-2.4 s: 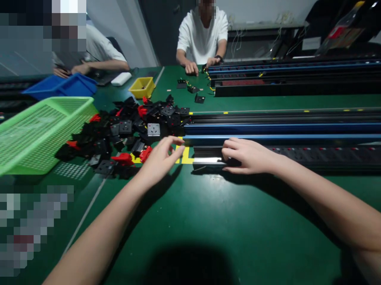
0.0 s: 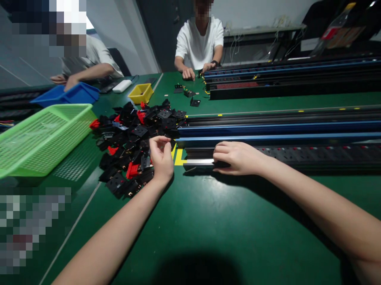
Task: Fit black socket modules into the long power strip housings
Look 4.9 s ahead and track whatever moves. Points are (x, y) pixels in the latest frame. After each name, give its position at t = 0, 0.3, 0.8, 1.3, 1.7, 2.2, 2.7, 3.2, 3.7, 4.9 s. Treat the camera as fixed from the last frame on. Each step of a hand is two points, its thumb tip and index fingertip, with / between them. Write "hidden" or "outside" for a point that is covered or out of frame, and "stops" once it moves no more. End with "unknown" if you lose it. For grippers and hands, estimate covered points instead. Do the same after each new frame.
black socket module: (167, 144) (168, 142) (169, 142) (170, 142) (171, 143) (170, 146) (170, 142) (177, 148) (176, 146) (179, 152)
left hand: (169, 144)/(167, 141) (170, 146)/(165, 135) (174, 148)/(166, 133) (175, 148)/(168, 138) (176, 146)/(172, 136) (176, 149)/(172, 143) (175, 145)/(166, 138) (174, 141)/(173, 140) (169, 140)/(166, 143) (173, 144)/(179, 145)

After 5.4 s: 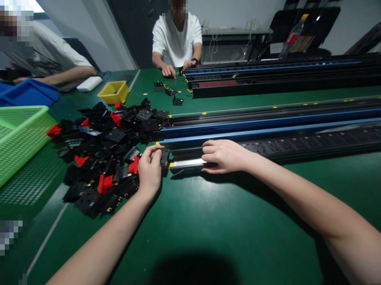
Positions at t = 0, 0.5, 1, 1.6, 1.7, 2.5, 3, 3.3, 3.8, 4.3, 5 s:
black socket module: (164, 157) (167, 160) (167, 160) (168, 159) (168, 159) (176, 159) (176, 158) (176, 158) (182, 157) (200, 157) (205, 157)
left hand: (160, 150)/(164, 148) (164, 152)/(167, 150) (163, 152)/(164, 150) (163, 151)/(166, 150) (162, 151)/(165, 150) (179, 158)/(172, 144) (180, 157)/(172, 144) (179, 158)/(167, 147) (182, 160)/(169, 157) (189, 167)/(192, 164) (188, 165)/(194, 163)
right hand: (204, 170)/(210, 164) (204, 170)/(209, 165) (203, 170)/(209, 164) (204, 170)/(210, 164) (203, 170)/(210, 164) (204, 170)/(209, 164) (204, 170)/(209, 164) (204, 169)/(207, 161) (204, 170)/(196, 150) stops

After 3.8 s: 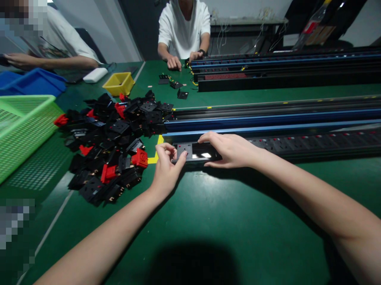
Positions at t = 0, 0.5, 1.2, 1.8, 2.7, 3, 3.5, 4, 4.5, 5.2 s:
black socket module: (185, 151) (203, 151) (209, 152) hidden hidden hidden hidden hidden hidden hidden
left hand: (184, 153)/(172, 150) (192, 161)/(194, 159) (190, 159)/(197, 157) (173, 145)/(177, 145) (173, 146)/(177, 145) (173, 147)/(178, 145) (174, 146)/(178, 145) (168, 147)/(173, 148) (161, 139)/(151, 125) (137, 147)/(134, 146)
right hand: (207, 165)/(199, 144) (207, 165)/(199, 145) (208, 166)/(199, 144) (207, 166)/(200, 154) (208, 164)/(205, 156) (207, 164)/(207, 156) (207, 165)/(207, 156) (207, 165)/(208, 155) stops

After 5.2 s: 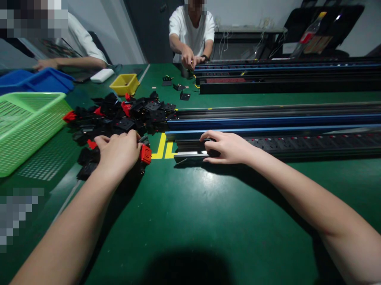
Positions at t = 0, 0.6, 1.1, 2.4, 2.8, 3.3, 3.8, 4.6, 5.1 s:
black socket module: hidden hidden (156, 133) (169, 147) stops
left hand: (142, 143)/(138, 142) (147, 144)/(140, 141) (164, 142)/(149, 124) (166, 138)/(169, 135) (166, 139)/(170, 139) (168, 141)/(172, 140) (168, 141)/(171, 141) (167, 142)/(168, 142) (164, 141)/(169, 142)

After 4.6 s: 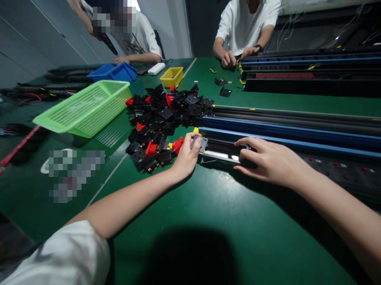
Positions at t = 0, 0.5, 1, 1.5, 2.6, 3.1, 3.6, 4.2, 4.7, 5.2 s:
black socket module: (201, 145) (202, 145) (207, 147) (205, 147) (232, 153) (241, 154) hidden hidden hidden hidden
left hand: (200, 138)/(200, 138) (197, 137)/(202, 138) (204, 142)/(206, 141) (210, 148)/(205, 131) (214, 153)/(219, 153) (218, 158)/(225, 155) (219, 158)/(220, 161) (218, 162)/(209, 154) (161, 155)/(157, 151) (170, 168)/(170, 160)
right hand: (238, 167)/(242, 160) (238, 166)/(242, 160) (238, 167)/(242, 160) (239, 167)/(241, 160) (239, 168)/(233, 133) (240, 167)/(231, 136) (237, 167)/(230, 137) (238, 168)/(226, 151) stops

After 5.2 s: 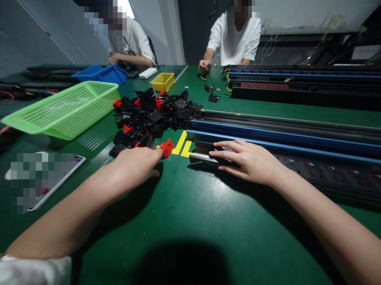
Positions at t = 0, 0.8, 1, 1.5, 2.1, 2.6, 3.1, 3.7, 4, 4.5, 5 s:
black socket module: (158, 166) (161, 169) (160, 169) (164, 169) (189, 144) (186, 146) (189, 148) (187, 148) (189, 148) stops
left hand: (156, 170)/(157, 163) (155, 174)/(166, 162) (153, 176)/(168, 158) (154, 180)/(169, 164) (185, 148)/(192, 131) (185, 140)/(188, 135) (186, 140)/(189, 139) (186, 138)/(187, 138) (188, 140)/(190, 140) (189, 141)/(193, 142) (197, 149)/(193, 134)
right hand: (223, 168)/(211, 155) (223, 168)/(211, 155) (223, 168)/(211, 155) (223, 168)/(211, 155) (222, 168)/(211, 155) (222, 168)/(211, 154) (222, 168)/(211, 154) (222, 168)/(211, 154) (222, 168)/(211, 154) (222, 169)/(211, 154) (222, 168)/(212, 146)

